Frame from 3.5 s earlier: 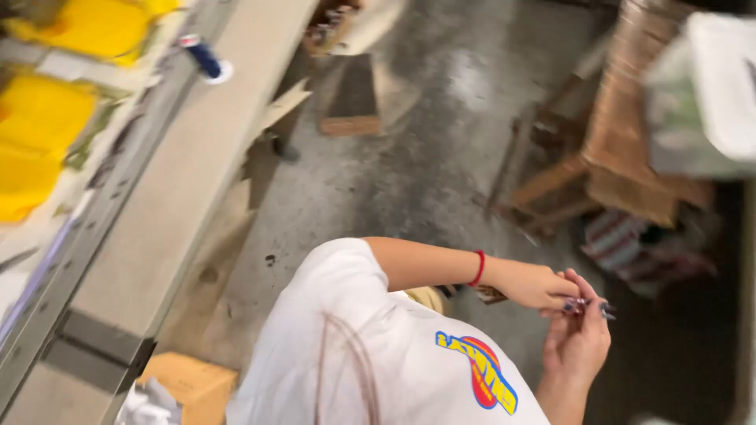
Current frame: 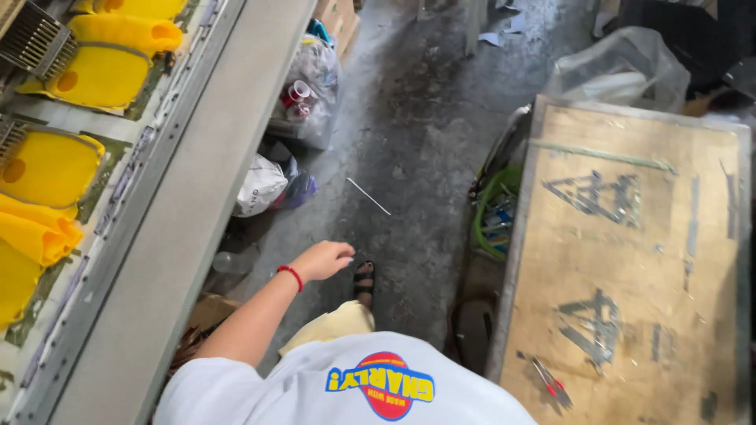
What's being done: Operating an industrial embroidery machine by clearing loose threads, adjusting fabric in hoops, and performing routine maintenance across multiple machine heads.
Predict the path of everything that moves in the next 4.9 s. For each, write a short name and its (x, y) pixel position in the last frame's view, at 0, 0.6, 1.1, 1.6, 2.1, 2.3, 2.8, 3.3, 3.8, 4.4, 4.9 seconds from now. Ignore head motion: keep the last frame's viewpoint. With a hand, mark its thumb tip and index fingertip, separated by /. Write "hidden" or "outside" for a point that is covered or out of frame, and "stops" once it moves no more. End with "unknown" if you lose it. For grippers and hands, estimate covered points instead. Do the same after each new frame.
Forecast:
red and black thread snips with patterned tag: hidden (455, 11) outside outside outside outside outside (369, 27) (338, 62) (332, 17) (321, 30)
grey and white wiping cloth: hidden (404, 17) outside outside outside outside outside (258, 65) outside (254, 79) outside
left hand: (349, 260)/(353, 255) (391, 16)/(397, 18) outside outside outside/(329, 6) outside outside/(355, 3) (359, 16)/(358, 37) (327, 51)/(326, 74) (325, 10)/(316, 28) (313, 21)/(308, 36)
right hand: (711, 243)/(712, 239) (440, 6)/(438, 5) outside outside outside outside outside (267, 65)/(256, 77) outside (260, 67)/(251, 72) outside

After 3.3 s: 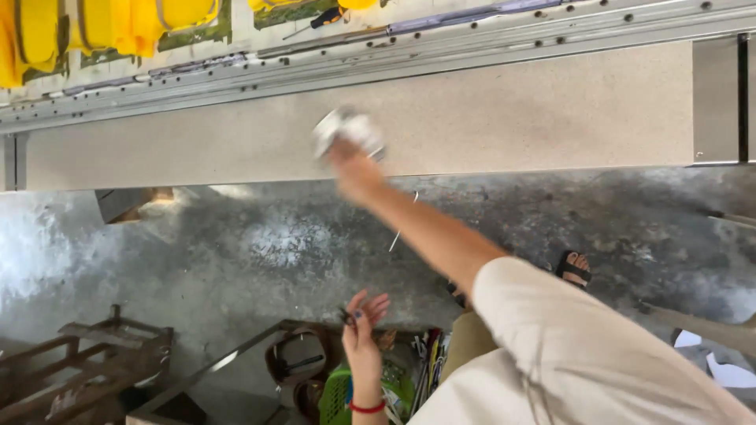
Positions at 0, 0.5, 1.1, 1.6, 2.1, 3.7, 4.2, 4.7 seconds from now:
red and black thread snips with patterned tag: (352, 320) (267, 312) (252, 331) (268, 298) (222, 325) hidden (101, 343) (64, 323)
grey and white wiping cloth: (347, 136) outside (283, 173) (525, 129) (636, 103) (555, 10) (310, 59) (109, 101)
left hand: (357, 308)/(366, 289) (272, 297)/(280, 282) (251, 324)/(263, 295) (268, 289)/(287, 265) (224, 313)/(241, 294) unknown
right hand: (342, 154)/(335, 139) outside (306, 168)/(301, 157) (560, 129)/(556, 108) (605, 87)/(634, 91) (518, 29)/outside (295, 73)/(292, 53) (107, 118)/(93, 102)

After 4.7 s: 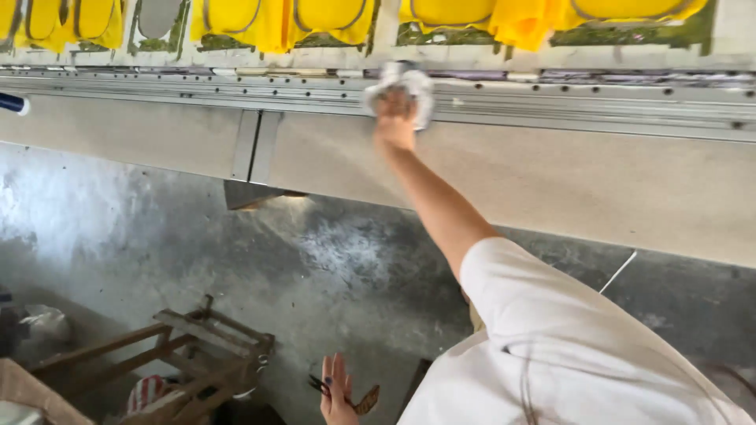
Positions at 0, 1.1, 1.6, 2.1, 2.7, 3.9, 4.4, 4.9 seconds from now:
red and black thread snips with patterned tag: (327, 388) (200, 287) (199, 331) (198, 367) (87, 317) outside outside outside
grey and white wiping cloth: (399, 94) (198, 203) (493, 104) (139, 132) (269, 133) hidden (175, 75) (33, 101)
left hand: (327, 370)/(325, 357) (206, 282)/(217, 269) unknown
right hand: (388, 115)/(378, 92) (209, 196)/(203, 180) (479, 117)/(495, 86) (158, 125)/(164, 129) (266, 154)/(257, 130) (138, 157)/(137, 142) (171, 82)/(181, 77) (56, 102)/(59, 92)

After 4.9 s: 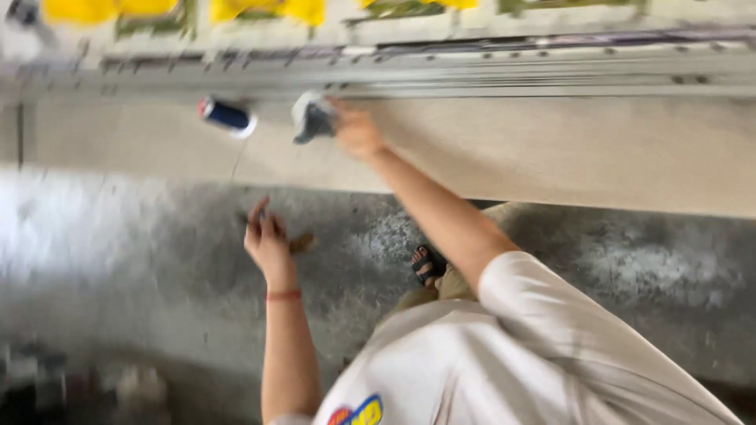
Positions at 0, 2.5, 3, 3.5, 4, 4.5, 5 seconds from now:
red and black thread snips with patterned tag: (255, 224) outside outside outside outside (32, 118) (54, 90)
grey and white wiping cloth: (314, 118) (327, 56) outside outside outside stops
navy thread cone: (227, 117) outside outside outside outside (105, 120) (286, 89)
left hand: (266, 214)/(264, 200) outside outside unknown
right hand: (356, 115)/(352, 99) (320, 94)/(328, 100) outside outside outside (71, 131)/(73, 95) (253, 90)/(276, 76)

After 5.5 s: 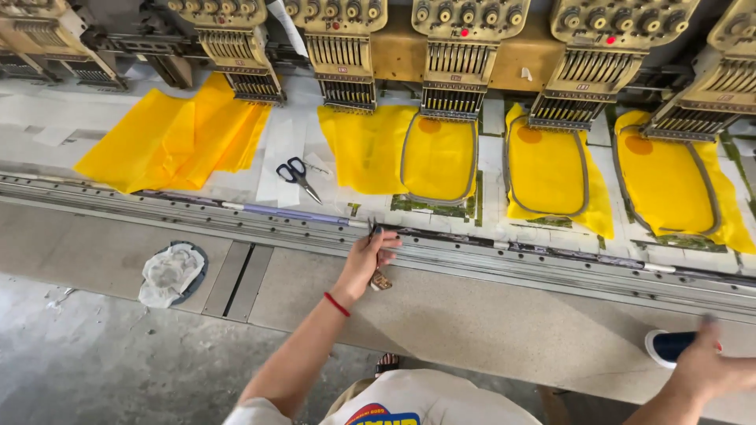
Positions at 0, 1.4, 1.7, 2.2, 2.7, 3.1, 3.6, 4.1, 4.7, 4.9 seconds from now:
red and black thread snips with patterned tag: (372, 236) (513, 199) (501, 215) (475, 130) (480, 79) (477, 79) (475, 79) (475, 77) (472, 96) (472, 98)
left hand: (384, 231)/(398, 234) (435, 148)/(440, 145) (447, 115)/(443, 110) (459, 128)/(455, 133) (453, 55)/(450, 59) (444, 65)/(453, 55) (445, 64)/(453, 53) (445, 73)/(452, 72) (449, 107)/(451, 106) (449, 104)/(453, 105)

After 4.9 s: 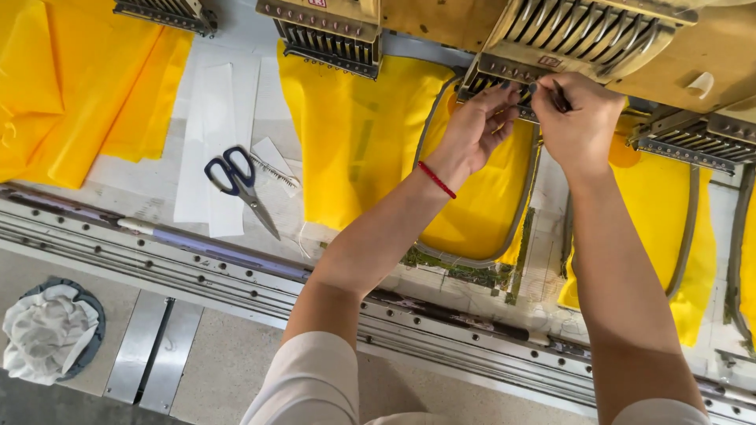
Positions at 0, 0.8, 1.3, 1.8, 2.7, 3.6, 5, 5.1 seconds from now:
red and black thread snips with patterned tag: (560, 99) (491, 169) (528, 117) (523, 117) (517, 154) hidden (481, 203) (481, 203)
left hand: (510, 88)/(515, 89) (490, 154)/(488, 155) (485, 121)/(489, 122) (488, 110)/(488, 116) (493, 211)/(493, 202) (483, 175)/(482, 175) (480, 123)/(483, 122) (479, 124)/(486, 120)
right hand: (547, 81)/(544, 98) (500, 155)/(490, 143) (517, 104)/(508, 106) (513, 106)/(506, 109) (496, 150)/(501, 154) (483, 191)/(484, 193) (501, 123)/(498, 120) (500, 125)/(497, 124)

